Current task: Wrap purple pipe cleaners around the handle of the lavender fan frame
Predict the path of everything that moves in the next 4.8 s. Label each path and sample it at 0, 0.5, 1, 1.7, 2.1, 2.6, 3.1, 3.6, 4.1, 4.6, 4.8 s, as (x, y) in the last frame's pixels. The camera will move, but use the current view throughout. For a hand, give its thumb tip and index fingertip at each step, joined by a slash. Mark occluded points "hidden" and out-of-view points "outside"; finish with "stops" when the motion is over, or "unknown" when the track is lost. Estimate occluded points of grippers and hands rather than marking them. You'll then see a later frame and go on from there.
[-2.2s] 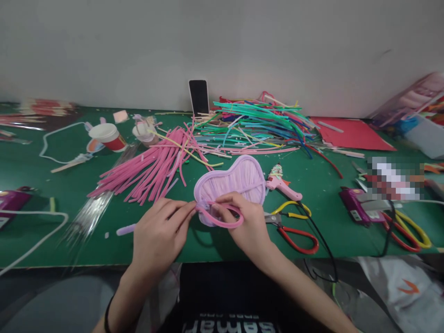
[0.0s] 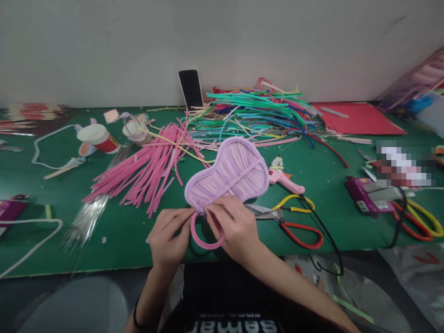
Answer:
lavender pipe-cleaner fan: (228, 179) (225, 188) (225, 189) (218, 192) (205, 165) (194, 152) (163, 133) (230, 146) (215, 152) (219, 155) (217, 152)
pink pipe cleaner: (205, 245) (201, 216) (197, 212) (196, 192) (166, 178) (196, 199) (197, 217) (210, 226) (234, 199) (238, 194) (235, 199)
left hand: (193, 217)/(199, 213) (194, 221)/(197, 223) (196, 220)/(197, 221) (193, 216)/(191, 215) (187, 213)/(186, 212) (185, 200)/(184, 203) (161, 194)/(160, 197) (208, 199)/(203, 197) (205, 178)/(209, 174) (227, 187)/(222, 182) (220, 182)/(220, 184)
right hand: (211, 212)/(204, 210) (203, 209)/(204, 211) (204, 208)/(203, 209) (208, 206)/(205, 181) (200, 206)/(198, 196) (202, 210)/(206, 213) (235, 249)/(229, 239) (216, 194)/(199, 191) (223, 188)/(207, 173) (231, 187)/(215, 177) (235, 190)/(216, 181)

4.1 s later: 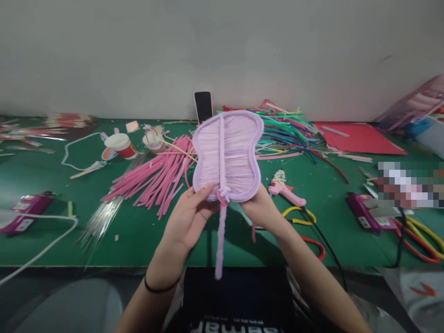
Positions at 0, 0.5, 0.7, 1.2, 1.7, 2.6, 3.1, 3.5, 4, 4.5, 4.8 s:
lavender pipe-cleaner fan: (224, 161) (227, 164) (226, 161) (214, 155) (206, 137) (193, 137) (198, 136) (214, 148) (206, 150) (193, 147) (194, 145)
pink pipe cleaner: (239, 203) (243, 200) (240, 204) (231, 197) (229, 183) (217, 195) (222, 195) (271, 184) (255, 220) (263, 216) (263, 224)
left hand: (215, 183)/(218, 180) (234, 191)/(229, 188) (228, 187)/(227, 189) (227, 189)/(219, 181) (225, 182)/(208, 165) (213, 177)/(198, 167) (220, 182)/(200, 174) (232, 185)/(211, 163) (229, 184)/(209, 165) (226, 183)/(206, 168) (226, 183)/(205, 169)
right hand: (230, 193)/(216, 179) (236, 194)/(222, 183) (240, 196)/(223, 187) (233, 193)/(227, 193) (232, 185)/(229, 188) (223, 203)/(221, 207) (223, 201)/(219, 204) (265, 177)/(239, 178) (249, 191)/(234, 180) (243, 193)/(232, 184) (237, 200)/(225, 191)

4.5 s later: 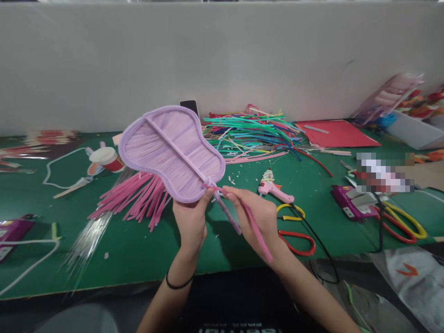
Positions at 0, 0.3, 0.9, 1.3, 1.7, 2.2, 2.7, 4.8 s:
lavender pipe-cleaner fan: (179, 157) (179, 154) (165, 172) (197, 168) (183, 165) (145, 161) (160, 170) hidden
pink pipe cleaner: (250, 217) (248, 225) (216, 246) (236, 209) (257, 194) (243, 205) (221, 219) (199, 205)
left hand: (214, 188)/(194, 176) (214, 189)/(192, 177) (201, 186)/(191, 179) (202, 184)/(203, 183) (210, 193)/(196, 174) (201, 186)/(178, 176) (197, 183)/(190, 180) unknown
right hand: (229, 197)/(218, 189) (223, 205)/(211, 197) (207, 220)/(197, 205) (215, 206)/(208, 198) (237, 187)/(230, 186) (224, 203)/(214, 192) (210, 218)/(195, 200) (221, 209)/(206, 201)

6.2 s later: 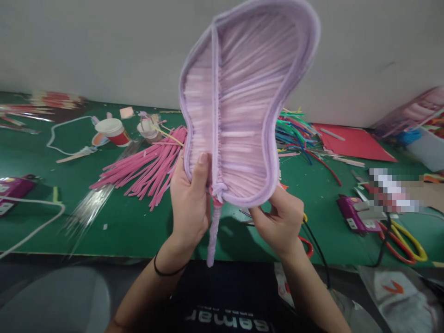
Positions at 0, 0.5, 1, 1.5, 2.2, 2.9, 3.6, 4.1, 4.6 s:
lavender pipe-cleaner fan: (229, 118) (229, 123) (232, 123) (235, 133) (217, 127) (213, 135) (208, 102) (206, 105) (209, 117)
pink pipe cleaner: (216, 199) (218, 200) (219, 198) (231, 198) (223, 182) (246, 173) (247, 180) (244, 178) (227, 181)
left hand: (204, 150)/(208, 140) (205, 151)/(210, 145) (210, 151)/(212, 149) (211, 157)/(205, 155) (203, 158)/(193, 161) (240, 189)/(196, 166) (234, 175)/(203, 150) (231, 173)/(201, 149) (231, 176)/(209, 156)
right hand: (253, 195)/(246, 202) (243, 194)/(236, 193) (246, 192)/(238, 193) (240, 188)/(242, 175) (231, 190)/(222, 184) (255, 167)/(252, 161) (254, 185)/(255, 181) (249, 184)/(246, 180) (229, 201)/(213, 197)

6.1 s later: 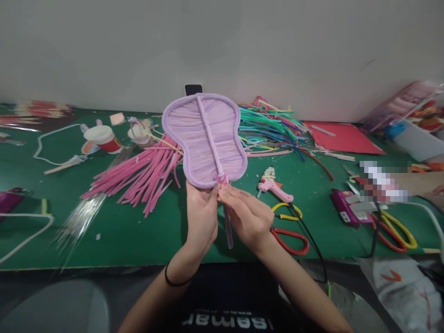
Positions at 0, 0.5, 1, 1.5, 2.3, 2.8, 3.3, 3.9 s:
lavender pipe-cleaner fan: (210, 143) (209, 149) (221, 147) (240, 134) (249, 131) (240, 137) (255, 134) (275, 129)
pink pipe cleaner: (222, 181) (217, 180) (222, 181) (221, 185) (230, 181) (228, 186) (230, 195) (234, 176)
left hand: (223, 179)/(206, 168) (214, 180)/(207, 171) (225, 183)/(209, 164) (227, 183)/(221, 177) (236, 194)/(231, 186) (226, 186)/(225, 186) (237, 185)/(228, 193) (233, 187)/(234, 188)
right hand: (226, 201)/(218, 196) (222, 205)/(210, 194) (249, 187)/(246, 183) (238, 174)/(236, 171) (239, 169)/(242, 168) (238, 173)/(235, 173) (234, 175)/(232, 177) (243, 174)/(237, 171)

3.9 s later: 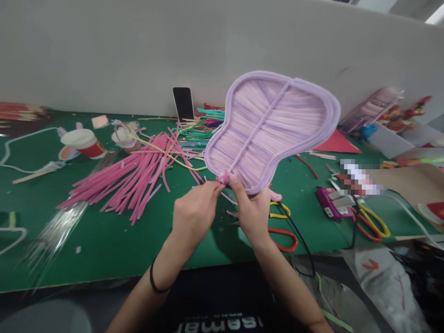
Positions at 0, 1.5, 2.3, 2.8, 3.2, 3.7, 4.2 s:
lavender pipe-cleaner fan: (260, 132) (250, 134) (240, 143) (243, 151) (245, 159) (234, 148) (219, 147)
pink pipe cleaner: (223, 179) (227, 187) (228, 206) (216, 182) (222, 188) (214, 179) (231, 184)
left hand: (222, 189)/(223, 190) (227, 193)/(225, 194) (229, 210)/(225, 210) (217, 186)/(214, 190) (223, 190)/(220, 195) (216, 184)/(215, 187) (188, 174)/(200, 169)
right hand: (230, 176)/(225, 174) (250, 172)/(242, 160) (234, 179)/(224, 175) unknown

